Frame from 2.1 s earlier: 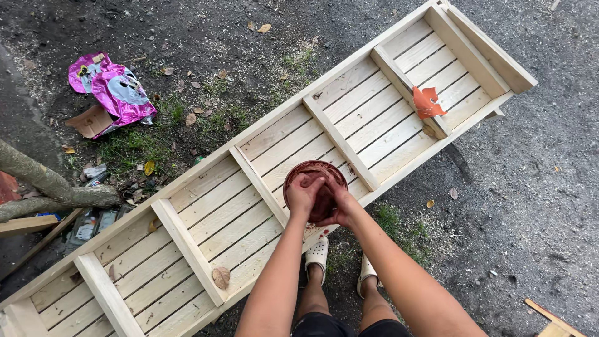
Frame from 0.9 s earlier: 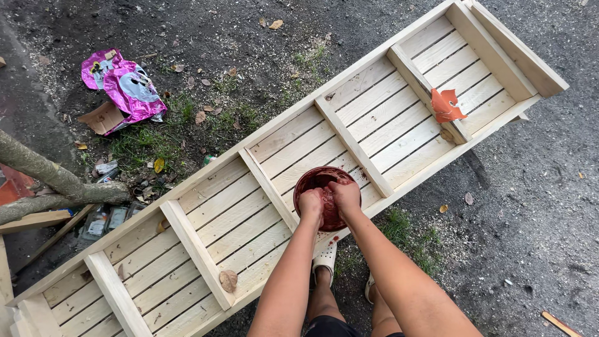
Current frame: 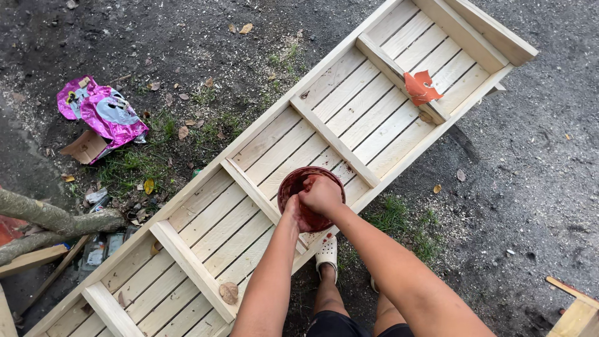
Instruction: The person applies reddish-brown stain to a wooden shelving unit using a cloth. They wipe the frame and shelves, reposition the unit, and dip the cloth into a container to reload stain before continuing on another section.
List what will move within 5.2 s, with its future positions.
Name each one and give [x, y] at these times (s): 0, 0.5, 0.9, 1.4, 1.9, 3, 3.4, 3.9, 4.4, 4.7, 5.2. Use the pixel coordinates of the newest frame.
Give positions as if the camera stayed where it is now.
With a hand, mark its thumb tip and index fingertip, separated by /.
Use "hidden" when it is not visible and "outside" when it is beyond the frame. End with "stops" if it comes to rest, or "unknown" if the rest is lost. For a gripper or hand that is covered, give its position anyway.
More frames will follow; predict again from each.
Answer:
stain-soaked reddish-brown cloth: [307, 208] [298, 194] [300, 196] [294, 191] [339, 185] outside outside outside outside outside outside
left hand: [307, 188]/[327, 190] [293, 176]/[306, 172] [292, 181]/[287, 173] [287, 170]/[296, 167] [312, 162]/[340, 152] outside outside outside outside outside outside
right hand: [300, 193]/[306, 185] [293, 204]/[305, 187] [295, 195]/[311, 179] [288, 185]/[298, 178] [339, 185]/[349, 178] outside outside outside outside outside outside

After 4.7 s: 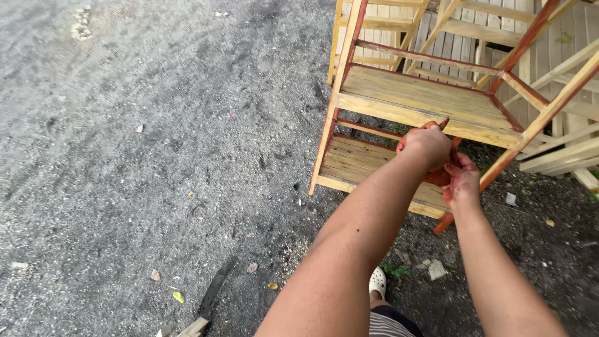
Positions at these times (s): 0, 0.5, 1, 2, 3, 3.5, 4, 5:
stain-soaked reddish-brown cloth: [440, 168] [442, 175] [417, 169] [381, 185] [366, 177] [352, 191] [350, 171] [327, 163]
left hand: [431, 166]/[440, 152] [434, 180]/[432, 152] [408, 181]/[410, 162] [387, 179]/[382, 172] [358, 159]/[359, 162] [354, 181]/[347, 176] [346, 162]/[342, 157] [324, 149]/[316, 145]
right hand: [445, 155]/[448, 145] [440, 163]/[442, 150] [436, 157]/[442, 147] [386, 163]/[399, 159] [372, 160]/[367, 168] [358, 187]/[358, 184] [351, 169]/[354, 159] [329, 151]/[329, 148]

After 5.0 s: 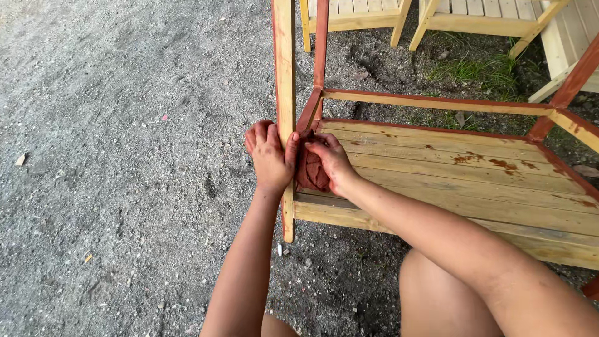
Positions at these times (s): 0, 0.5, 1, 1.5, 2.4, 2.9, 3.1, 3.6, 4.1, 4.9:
stain-soaked reddish-brown cloth: [312, 164] [298, 175] [290, 155] [280, 175] [297, 128] [305, 113] [305, 116] [288, 153] [311, 113] [311, 105]
left hand: [297, 133]/[280, 129] [256, 139]/[257, 141] [264, 147]/[265, 155] [259, 149]/[260, 158] [269, 155]/[256, 167] [266, 162]/[254, 170] [263, 158]/[253, 168] [262, 155]/[251, 171] [262, 159]/[250, 168] [261, 161]/[250, 176]
right hand: [310, 142]/[311, 136] [297, 154]/[299, 150] [290, 130]/[292, 128] [279, 148]/[283, 148] [299, 109]/[300, 110] [306, 93]/[310, 97] [305, 92]/[305, 93] [290, 133]/[287, 131] [315, 90]/[318, 88] [307, 107]/[308, 94]

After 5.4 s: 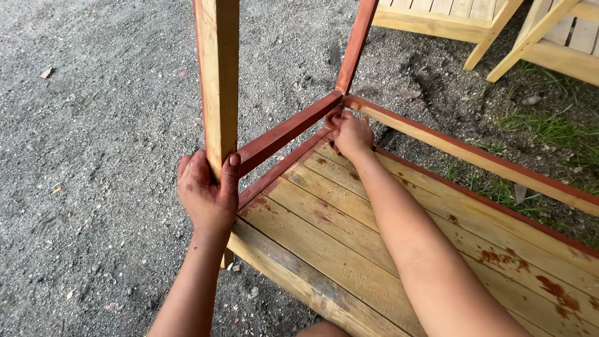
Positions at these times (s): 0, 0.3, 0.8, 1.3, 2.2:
stain-soaked reddish-brown cloth: [337, 131] [345, 126] [337, 118] [342, 126] [351, 102]
right hand: [333, 127]/[335, 119] [354, 115]/[354, 107] [327, 124]/[354, 90] [332, 130]/[334, 125] [350, 103]/[357, 94]

